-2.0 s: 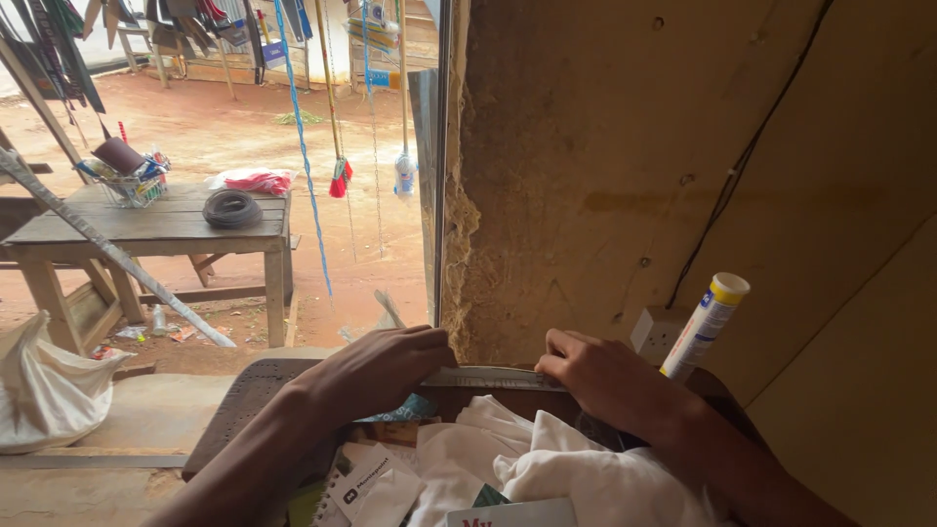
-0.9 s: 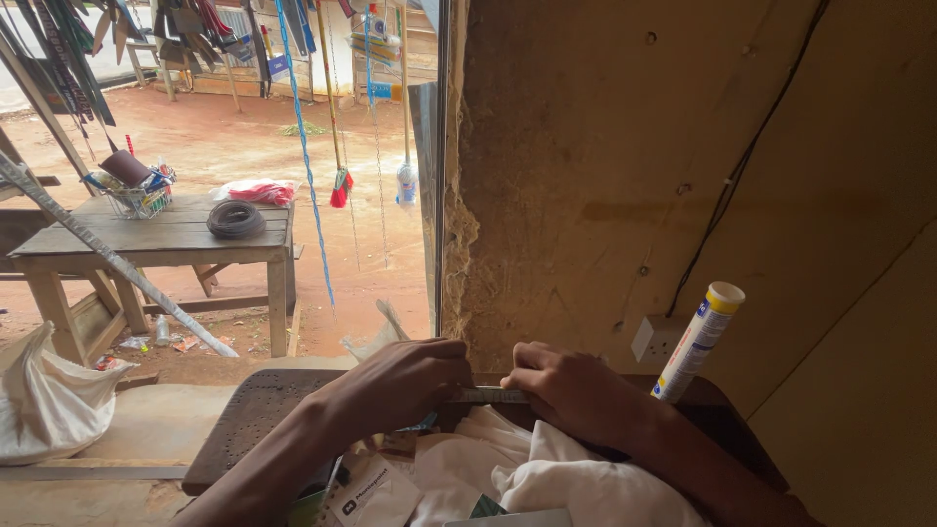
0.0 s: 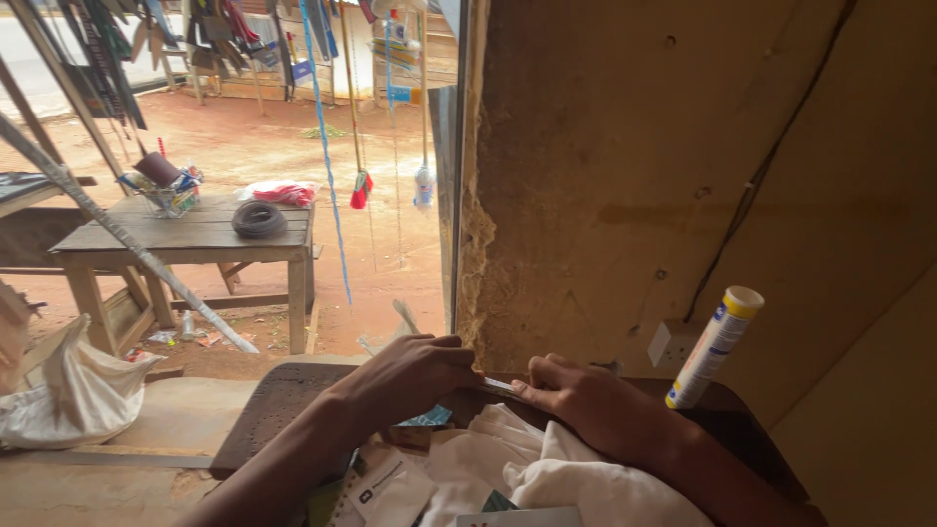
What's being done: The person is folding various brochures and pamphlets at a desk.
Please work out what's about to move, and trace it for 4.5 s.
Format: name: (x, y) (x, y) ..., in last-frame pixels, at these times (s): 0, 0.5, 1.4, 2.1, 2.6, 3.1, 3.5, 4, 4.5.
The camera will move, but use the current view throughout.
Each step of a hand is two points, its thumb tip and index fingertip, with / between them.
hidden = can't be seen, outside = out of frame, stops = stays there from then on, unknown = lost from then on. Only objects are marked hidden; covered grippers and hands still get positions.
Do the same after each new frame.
green and white family tree brochure: (496, 386) (486, 386) (487, 385) (486, 383) (494, 387) (497, 358) (503, 326) stops
left hand: (464, 396)/(489, 389) (433, 382)/(466, 374) (431, 374)/(448, 374) (421, 382)/(445, 376) (450, 381)/(453, 378) (462, 362)/(470, 355) (464, 310)/(465, 289) (455, 296)/(459, 290) (455, 301)/(457, 278)
right hand: (541, 412)/(508, 385) (528, 416)/(515, 402) (536, 415)/(525, 407) (541, 426)/(518, 411) (525, 406)/(535, 404) (537, 362)/(526, 350) (530, 353)/(517, 323) (531, 357)/(509, 320) (515, 360)/(514, 334)

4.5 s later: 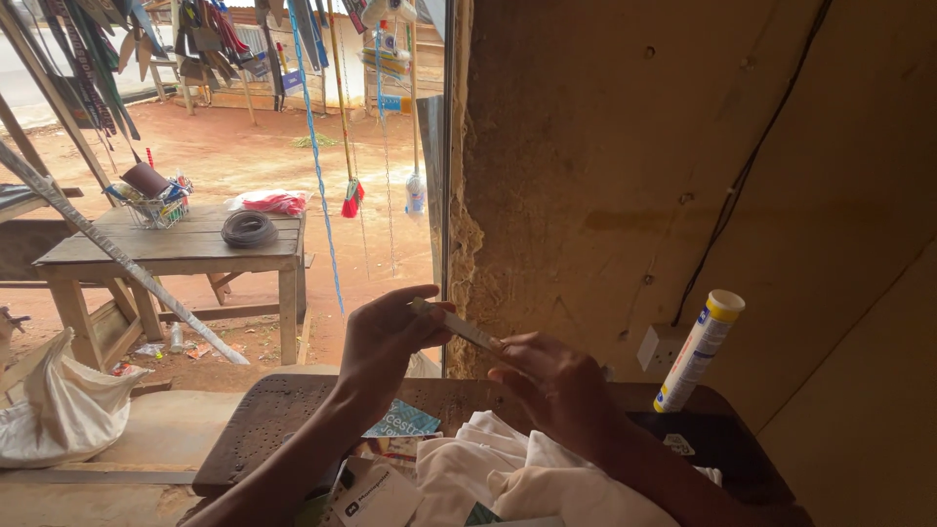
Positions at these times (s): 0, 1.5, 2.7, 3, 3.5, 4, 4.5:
green and white family tree brochure: (480, 338) (485, 353) (480, 356) (486, 357) (483, 355) (483, 363) (485, 355)
left hand: (437, 315)/(441, 291) (471, 345)/(479, 345) (454, 327)/(460, 351) (460, 332)/(466, 345) (451, 317)/(461, 348) (476, 340)/(484, 336) (479, 334)/(483, 353)
right hand: (499, 374)/(497, 348) (498, 370)/(493, 359) (492, 368)/(482, 372) (498, 365)/(490, 367) (499, 366)/(488, 361) (484, 356)/(487, 357) (490, 380)/(481, 343)

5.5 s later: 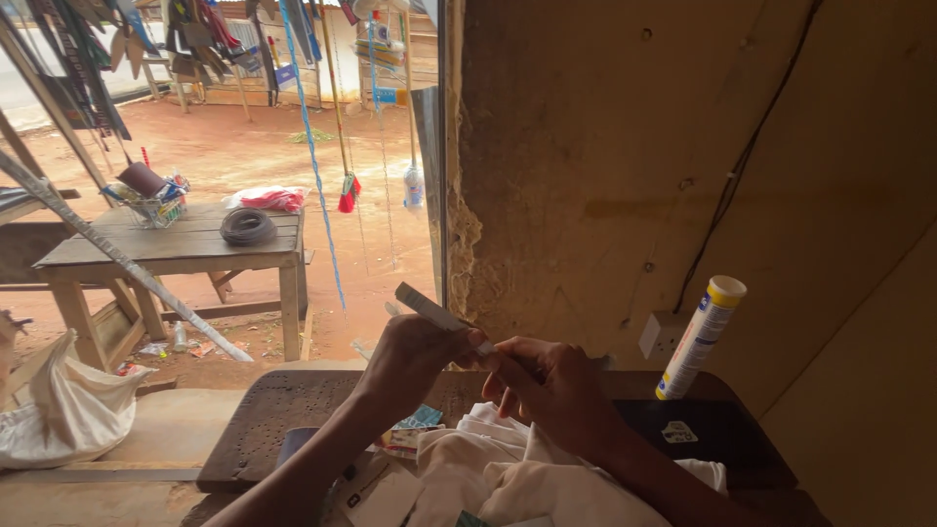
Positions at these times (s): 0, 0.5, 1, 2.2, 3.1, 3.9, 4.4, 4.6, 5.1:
green and white family tree brochure: (471, 338) (460, 328) (455, 327) (467, 329) (465, 339) (479, 336) (483, 350) (483, 352) (489, 354)
left hand: (471, 334)/(481, 343) (455, 320)/(461, 328) (445, 312)/(455, 321) (471, 351)/(483, 353) (474, 345)/(486, 356) (446, 320)/(466, 306) (452, 323)/(464, 319) (449, 323)/(467, 317) (468, 338)/(474, 330)
right hand: (493, 357)/(482, 371) (499, 359)/(482, 376) (505, 365)/(489, 374) (512, 377)/(490, 372) (504, 367)/(508, 393) (516, 364)/(508, 384) (512, 364)/(490, 381) (511, 364)/(492, 382) (508, 369)/(503, 362)

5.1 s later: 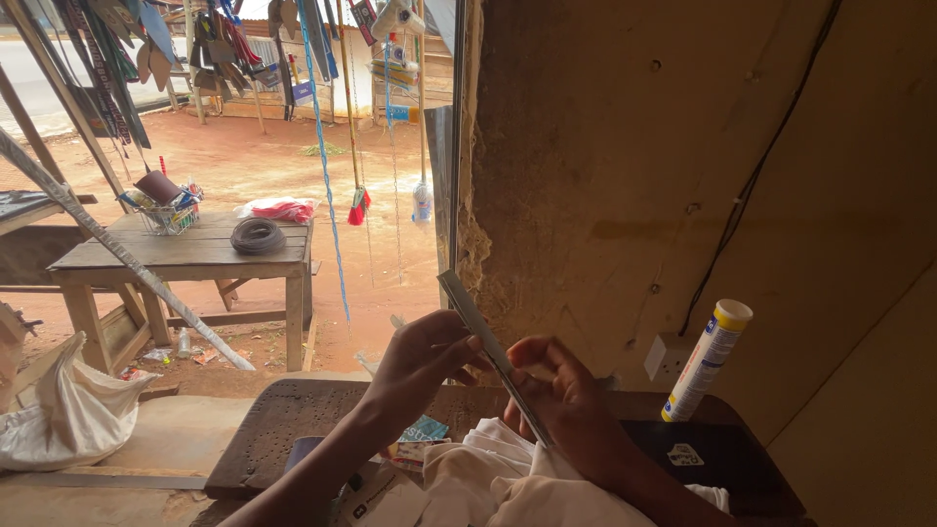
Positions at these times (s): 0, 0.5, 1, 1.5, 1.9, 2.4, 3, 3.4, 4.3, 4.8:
green and white family tree brochure: (496, 359) (497, 365) (500, 351) (505, 338) (501, 322) (499, 336) (544, 320) (526, 337) (526, 325) (526, 326)
left hand: (476, 341)/(482, 334) (489, 355)/(486, 340) (492, 354)/(494, 328) (469, 333)/(469, 320) (447, 315)/(445, 297) (477, 340)/(467, 311) (460, 328)/(451, 295) (502, 367)/(495, 333) (474, 341)/(470, 310) (474, 338)/(465, 311)
right hand: (514, 374)/(509, 367) (506, 379)/(499, 378) (538, 347)/(524, 358) (564, 331)/(554, 342) (588, 326)/(578, 331) (502, 385)/(517, 337) (544, 350)/(544, 326) (521, 365)/(523, 340) (539, 344)/(548, 315) (536, 345)/(543, 325)

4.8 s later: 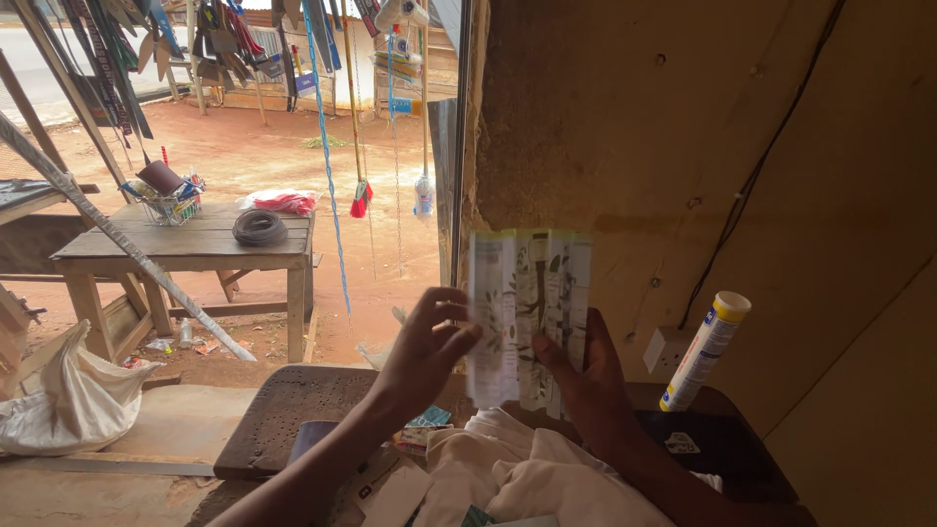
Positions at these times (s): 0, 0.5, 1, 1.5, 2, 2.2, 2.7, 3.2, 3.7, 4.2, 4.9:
green and white family tree brochure: (529, 321) (519, 315) (499, 311) (428, 293) (502, 325) (509, 327) (535, 335) (528, 328) (516, 340) (506, 338) (514, 333)
left hand: (477, 331)/(468, 304) (462, 316)/(464, 312) (418, 290)/(434, 302) (390, 285)/(405, 295) (430, 297)/(466, 287) (430, 294)/(465, 289) (487, 340)/(490, 327) (477, 329)/(481, 329) (487, 359)/(500, 321) (476, 352)/(488, 331) (482, 335)/(494, 327)
right hand: (538, 340)/(545, 319) (550, 332)/(557, 308) (571, 318)/(556, 314) (574, 324)/(560, 329) (549, 339)/(549, 341) (534, 346)/(534, 330) (530, 353)/(523, 351) (538, 350)/(534, 333) (530, 359)/(538, 324) (533, 354)/(538, 347) (553, 333)/(548, 329)

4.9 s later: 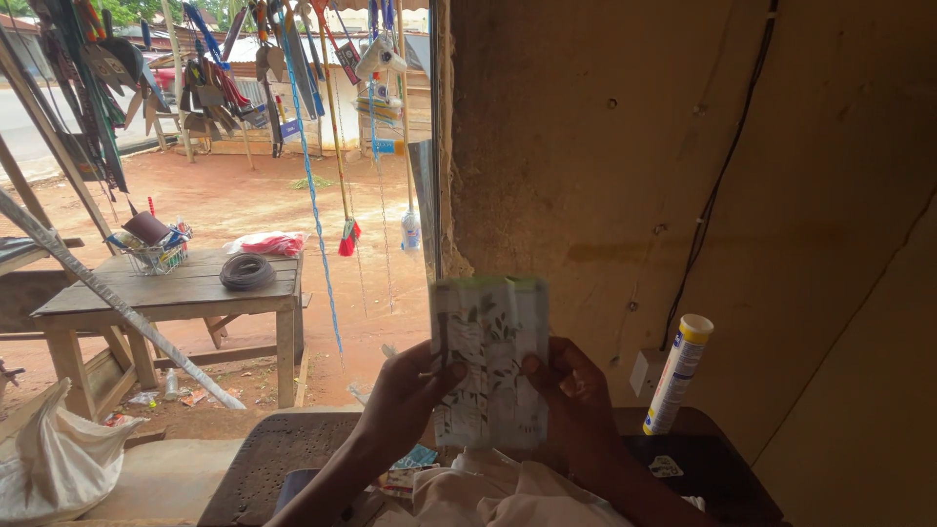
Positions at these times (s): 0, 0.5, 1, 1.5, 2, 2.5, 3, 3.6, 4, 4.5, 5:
green and white family tree brochure: (490, 363) (493, 363) (504, 361) (479, 356) (471, 360) (535, 363) (572, 371) (464, 340) (453, 310) (475, 373) (477, 358)
left hand: (459, 367)/(471, 358) (461, 365)/(435, 326) (495, 393)/(477, 347) (442, 358)/(454, 357) (432, 356)/(459, 351) (503, 380)/(496, 340) (500, 365)/(492, 336) (470, 344)/(458, 330) (471, 356)/(465, 327) (448, 360)/(461, 347) (441, 350)/(447, 339)
right hand: (526, 360)/(523, 356) (518, 372)/(523, 373) (506, 391)/(502, 366) (503, 388)/(513, 332) (496, 379)/(509, 364) (577, 360)/(576, 334) (638, 371)/(634, 352) (499, 351)/(514, 313) (463, 372)/(476, 308) (491, 377)/(490, 348) (522, 361)/(522, 368)

